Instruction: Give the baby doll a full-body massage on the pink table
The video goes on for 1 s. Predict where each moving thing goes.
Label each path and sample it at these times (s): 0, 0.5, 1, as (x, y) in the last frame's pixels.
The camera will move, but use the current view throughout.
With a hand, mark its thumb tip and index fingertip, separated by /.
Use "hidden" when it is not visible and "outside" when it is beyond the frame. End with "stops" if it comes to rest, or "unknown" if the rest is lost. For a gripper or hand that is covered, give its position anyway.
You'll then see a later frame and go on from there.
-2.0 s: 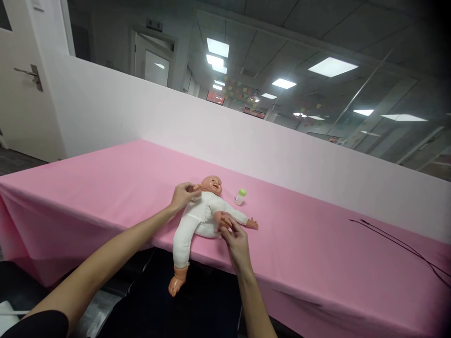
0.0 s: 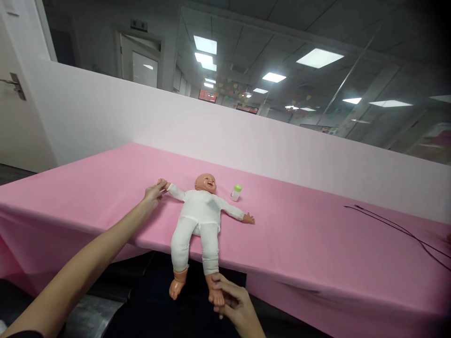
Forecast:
left hand: (170, 180)/(167, 184) (201, 203)/(199, 202) (170, 181)/(166, 185)
right hand: (214, 309)/(213, 289) (203, 225)/(206, 213) (211, 301)/(211, 278)

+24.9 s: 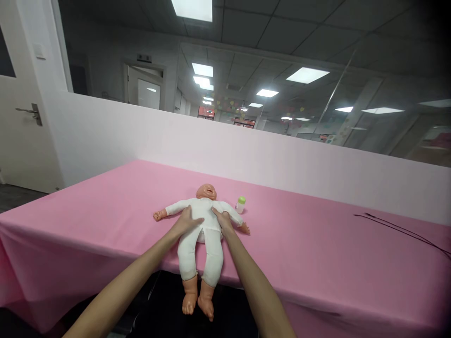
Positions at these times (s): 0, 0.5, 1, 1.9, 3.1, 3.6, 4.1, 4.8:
right hand: (213, 206)/(215, 209) (215, 225)/(215, 220) (215, 220)/(212, 214) (243, 205)/(242, 196) (180, 300)/(206, 269) (190, 304)/(216, 263) (194, 299)/(206, 257) (186, 302)/(200, 256)

